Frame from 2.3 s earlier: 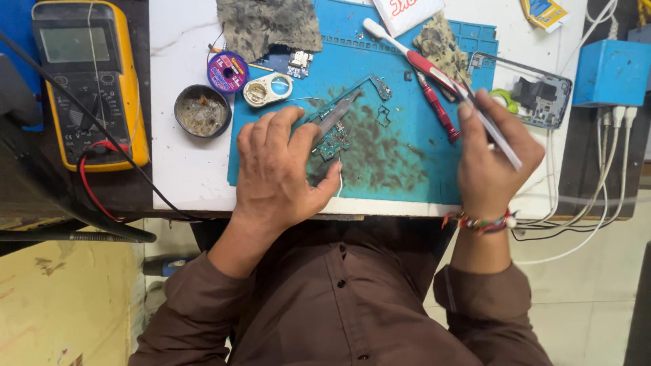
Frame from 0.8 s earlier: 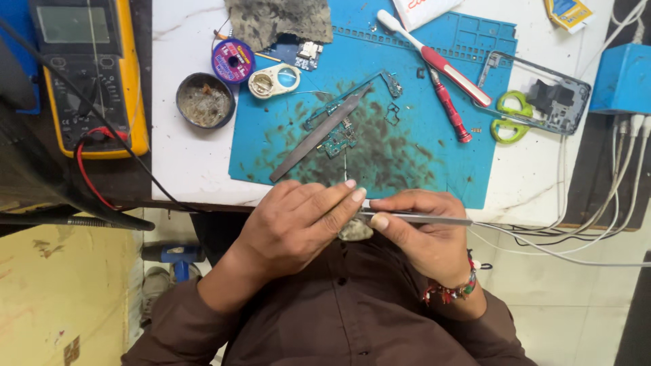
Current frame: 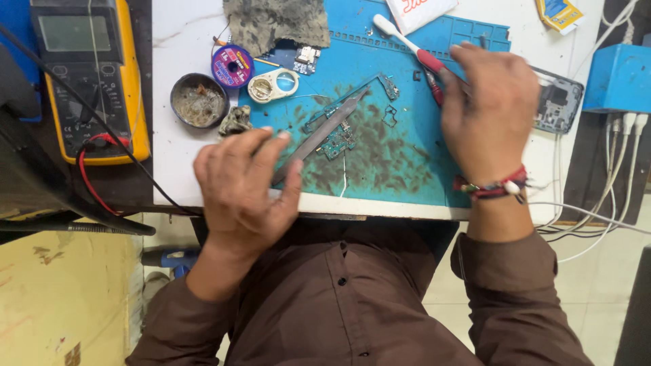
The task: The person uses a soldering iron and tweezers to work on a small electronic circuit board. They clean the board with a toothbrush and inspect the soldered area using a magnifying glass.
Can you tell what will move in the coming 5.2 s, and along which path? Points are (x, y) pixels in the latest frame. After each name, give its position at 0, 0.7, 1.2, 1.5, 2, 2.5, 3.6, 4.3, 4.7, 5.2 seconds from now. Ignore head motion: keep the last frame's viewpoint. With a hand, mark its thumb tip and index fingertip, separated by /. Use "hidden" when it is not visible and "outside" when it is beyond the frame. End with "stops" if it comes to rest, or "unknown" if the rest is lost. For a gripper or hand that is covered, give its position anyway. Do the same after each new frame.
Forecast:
red and white toothbrush: (427, 59) (397, 138) (402, 147) (410, 151) (408, 144) (393, 143) (393, 140) (383, 150) (388, 142) (396, 161)
metal tweezers: (443, 148) (482, 69) stops
left hand: (292, 162)/(276, 132) (321, 176)/(306, 143) stops
right hand: (459, 82)/(463, 63) (397, 148)/(397, 135) (405, 153)/(405, 142) (404, 152)/(407, 142) (406, 157)/(407, 145) (395, 159)/(396, 148) (402, 151)/(394, 143) (390, 154)/(380, 145) (393, 154)/(389, 147) (398, 158)/(392, 150)

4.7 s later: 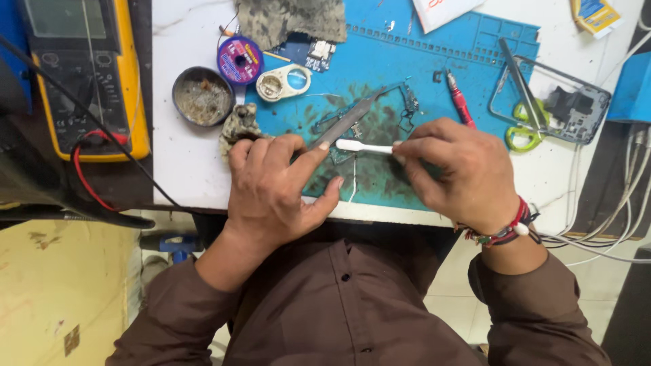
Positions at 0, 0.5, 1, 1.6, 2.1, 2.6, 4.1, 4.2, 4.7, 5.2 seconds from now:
red and white toothbrush: (404, 151) (412, 172) (412, 158) (415, 168) (409, 173) (406, 177) (429, 163) (428, 167) (400, 165) (417, 165)
right hand: (408, 164)/(404, 156) (413, 168)/(407, 160) (408, 178)/(403, 170) (416, 178)/(412, 171) (419, 176)/(415, 168) (420, 179)/(417, 166) (433, 165)/(435, 156) (425, 170)/(432, 159) (397, 171)/(399, 160) (398, 168)/(398, 158)

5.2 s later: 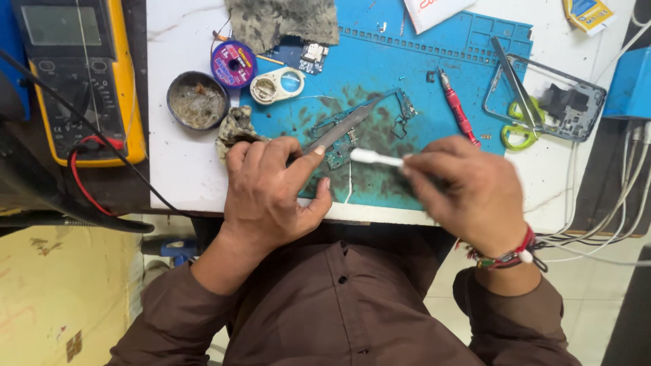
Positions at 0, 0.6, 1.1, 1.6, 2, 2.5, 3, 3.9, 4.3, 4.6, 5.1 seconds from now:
red and white toothbrush: (414, 165) (394, 167) (407, 169) (410, 156) (405, 168) (427, 162) (406, 182) (408, 179) (412, 171) (408, 181) (406, 174)
right hand: (395, 167)/(395, 158) (395, 175)/(395, 165) (396, 169)/(395, 161) (398, 171)/(398, 162) (391, 178)/(392, 170) (428, 166)/(422, 154) (404, 189)/(386, 171) (402, 188)/(387, 175) (390, 184)/(372, 171) stops

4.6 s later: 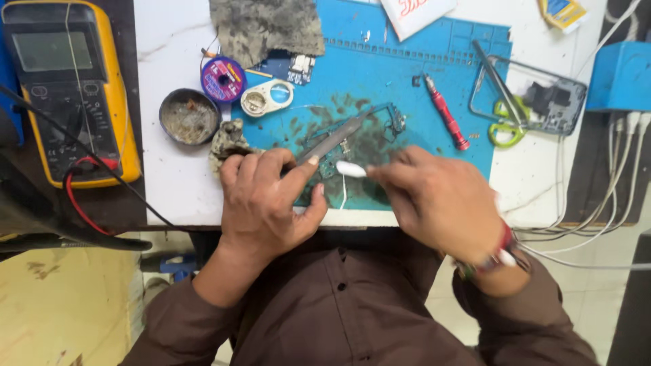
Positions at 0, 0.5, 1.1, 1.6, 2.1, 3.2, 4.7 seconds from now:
red and white toothbrush: (405, 181) (402, 174) (408, 179) (413, 171) (407, 165) (437, 167) (414, 173)
right hand: (387, 184)/(369, 173) (386, 186)/(367, 172) (378, 179)/(360, 163) (398, 180)/(377, 165) (400, 178)/(384, 165) (412, 165)/(410, 152) (381, 166)/(380, 157)

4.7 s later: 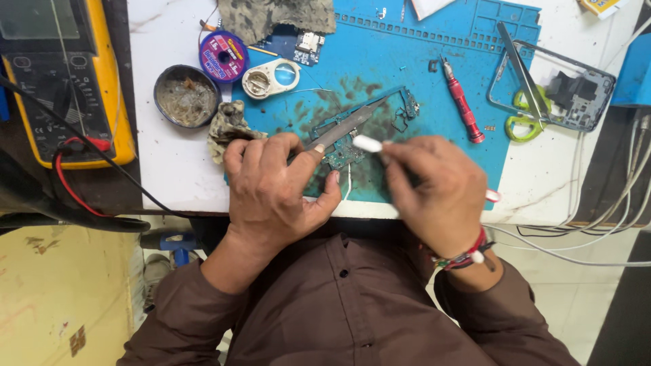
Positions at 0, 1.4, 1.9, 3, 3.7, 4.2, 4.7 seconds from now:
red and white toothbrush: (424, 168) (503, 149) (495, 138) (489, 137) stops
white magnifying loupe: (271, 78) (272, 84) (340, 149) (348, 163) stops
left hand: (334, 175)/(316, 153) (276, 110)/(257, 68) (342, 158)/(328, 120) (357, 178)/(340, 145) stops
right hand: (389, 160)/(388, 150) (486, 132)/(484, 123) (448, 133)/(464, 123) (443, 131)/(459, 119) stops

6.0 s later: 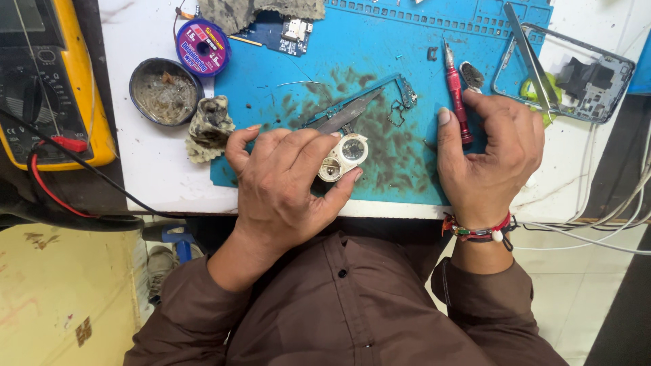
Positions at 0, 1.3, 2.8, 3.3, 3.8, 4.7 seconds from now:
white magnifying loupe: (343, 157) (242, 82) stops
flat metal file: (327, 125) (316, 121) (297, 105) (303, 110) (309, 104) (299, 105)
small teal circuit board: (348, 135) (328, 138) (323, 135) stops
left hand: (355, 173)/(332, 138) (296, 146)/(282, 119) (277, 119)/(264, 97) (282, 123)/(271, 101) (285, 126)/(278, 106) (340, 203)/(344, 188)
right hand: (447, 117)/(464, 103) (379, 124)/(395, 97) unknown

